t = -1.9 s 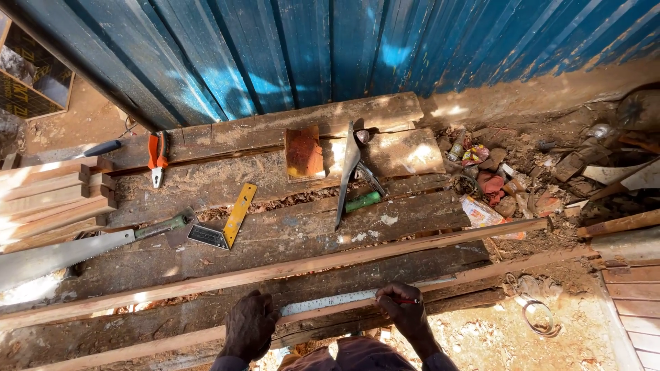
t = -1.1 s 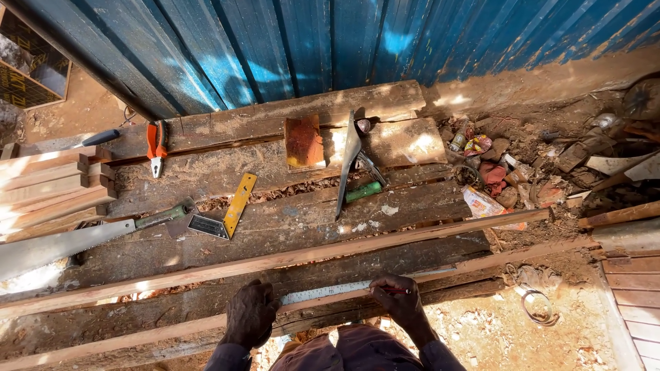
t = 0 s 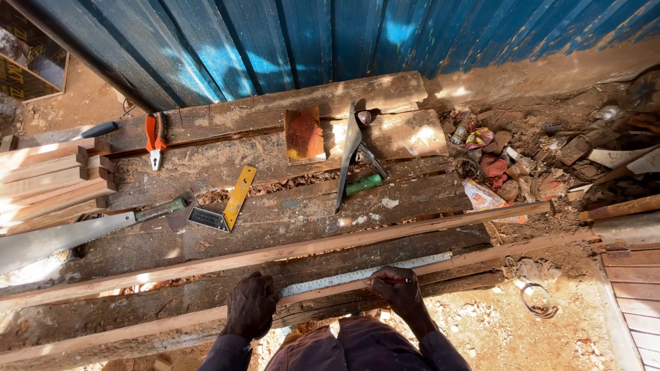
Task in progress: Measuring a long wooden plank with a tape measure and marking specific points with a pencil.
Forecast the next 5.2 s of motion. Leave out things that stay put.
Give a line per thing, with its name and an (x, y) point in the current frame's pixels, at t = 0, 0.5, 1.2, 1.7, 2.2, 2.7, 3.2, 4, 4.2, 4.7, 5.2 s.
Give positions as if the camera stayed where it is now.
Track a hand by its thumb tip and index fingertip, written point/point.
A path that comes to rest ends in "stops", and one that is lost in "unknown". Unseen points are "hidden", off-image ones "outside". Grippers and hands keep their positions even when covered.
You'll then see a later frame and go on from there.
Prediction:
tape measure with white blade: (349, 276) (351, 276) (351, 276) (357, 277) (405, 270) (453, 253) (454, 255) (454, 253) (454, 253) (452, 252) (352, 281)
red pencil: (395, 280) (402, 291) (415, 276) (474, 262) (539, 255) (586, 231) (585, 230) (577, 230) (577, 233) (573, 233) (465, 249)
right hand: (371, 280)/(367, 281) (377, 282)/(368, 281) (402, 263)/(398, 251) (457, 251)/(456, 246) (515, 244)/(519, 237) (558, 230)/(562, 224) (556, 229)/(561, 224) (556, 230)/(559, 224) (559, 230)/(559, 224) (547, 232)/(551, 227) (445, 250)/(448, 244)

